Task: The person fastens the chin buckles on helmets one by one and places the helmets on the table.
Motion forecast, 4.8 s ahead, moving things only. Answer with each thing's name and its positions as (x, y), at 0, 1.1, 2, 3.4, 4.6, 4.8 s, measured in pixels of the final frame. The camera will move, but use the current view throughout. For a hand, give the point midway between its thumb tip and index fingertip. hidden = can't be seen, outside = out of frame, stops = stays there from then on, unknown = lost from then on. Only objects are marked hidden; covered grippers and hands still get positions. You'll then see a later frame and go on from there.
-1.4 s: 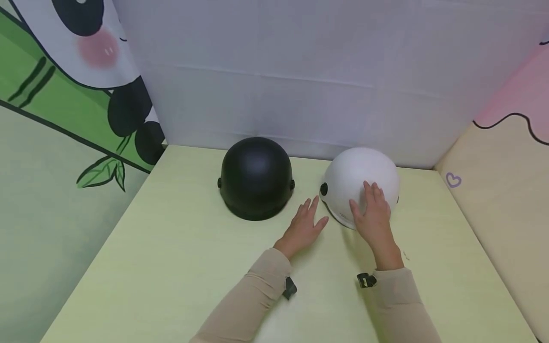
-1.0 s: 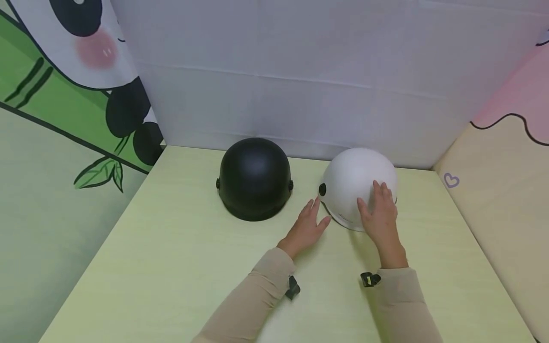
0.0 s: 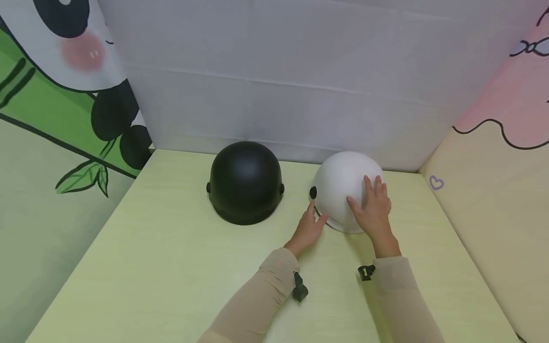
left hand: (312, 205) (318, 202) (318, 196) (319, 188) (323, 183) (323, 184)
right hand: (349, 188) (346, 187) (350, 183) (362, 179) (360, 166) (351, 158)

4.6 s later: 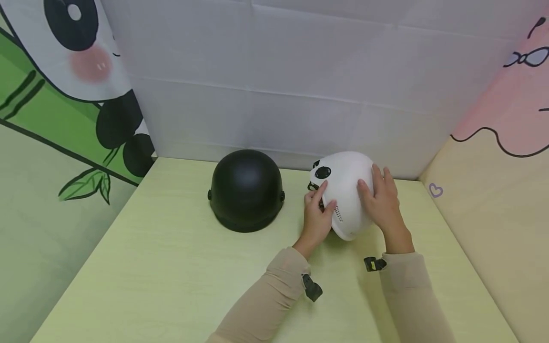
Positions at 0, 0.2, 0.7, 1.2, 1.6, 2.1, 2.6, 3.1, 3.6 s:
white helmet with chin strap: (346, 193) (346, 195) (348, 196) (352, 195) (357, 195) (357, 196) (355, 198) (355, 198) (353, 205)
left hand: (323, 190) (323, 190) (327, 191) (321, 195) (336, 212) (337, 214) (338, 216) (336, 217) (336, 223)
right hand: (359, 173) (350, 165) (341, 166) (349, 165) (359, 165) (365, 168) (369, 174) stops

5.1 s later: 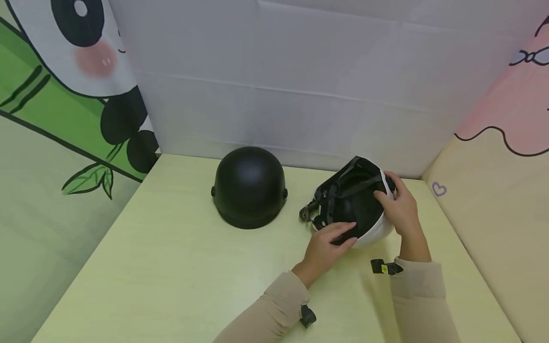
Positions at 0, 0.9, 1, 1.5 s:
white helmet with chin strap: (353, 202) (361, 208) (362, 209) (366, 211)
left hand: (348, 233) (361, 248) stops
right hand: (372, 180) (391, 198) (392, 199) (396, 204)

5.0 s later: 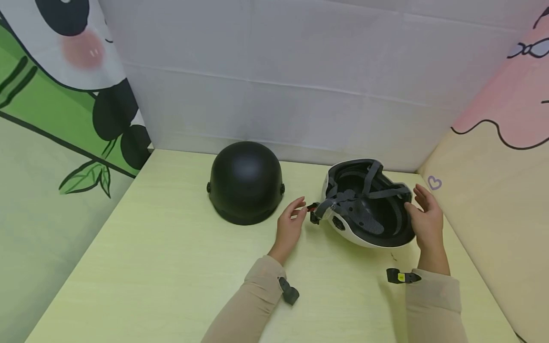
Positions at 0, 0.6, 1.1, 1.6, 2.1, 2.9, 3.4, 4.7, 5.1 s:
left hand: (298, 201) (301, 202) (302, 201) (300, 199) (299, 195) (299, 190) (302, 187) (295, 191) (295, 189)
right hand: (404, 192) (402, 190) (395, 190) (390, 191) (381, 191) (350, 193) (333, 194) (342, 198) (357, 197)

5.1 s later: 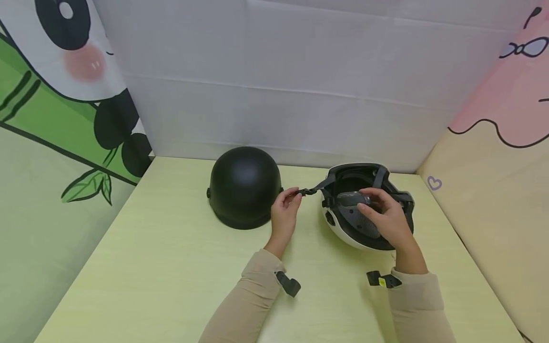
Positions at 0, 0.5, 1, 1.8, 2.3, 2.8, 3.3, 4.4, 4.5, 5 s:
left hand: (292, 192) (294, 188) (299, 186) (303, 189) (307, 190) (307, 191) (307, 192) (305, 195) stops
right hand: (352, 198) (356, 205) (356, 208) (354, 209) (347, 213) (346, 207) (345, 206) (336, 217) stops

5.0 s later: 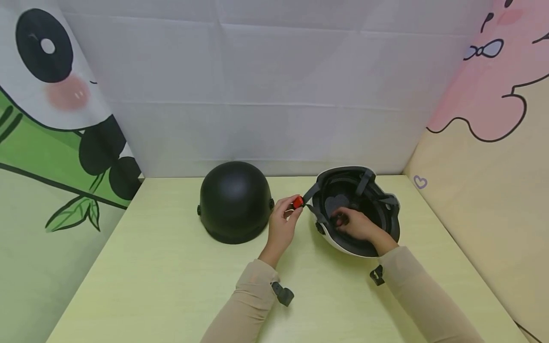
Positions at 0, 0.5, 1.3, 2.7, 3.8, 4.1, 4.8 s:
left hand: (293, 202) (293, 202) (294, 200) (301, 201) (308, 203) (310, 207) (313, 212)
right hand: (327, 222) (329, 217) (333, 211) (338, 203) (331, 205) (329, 206) (328, 208)

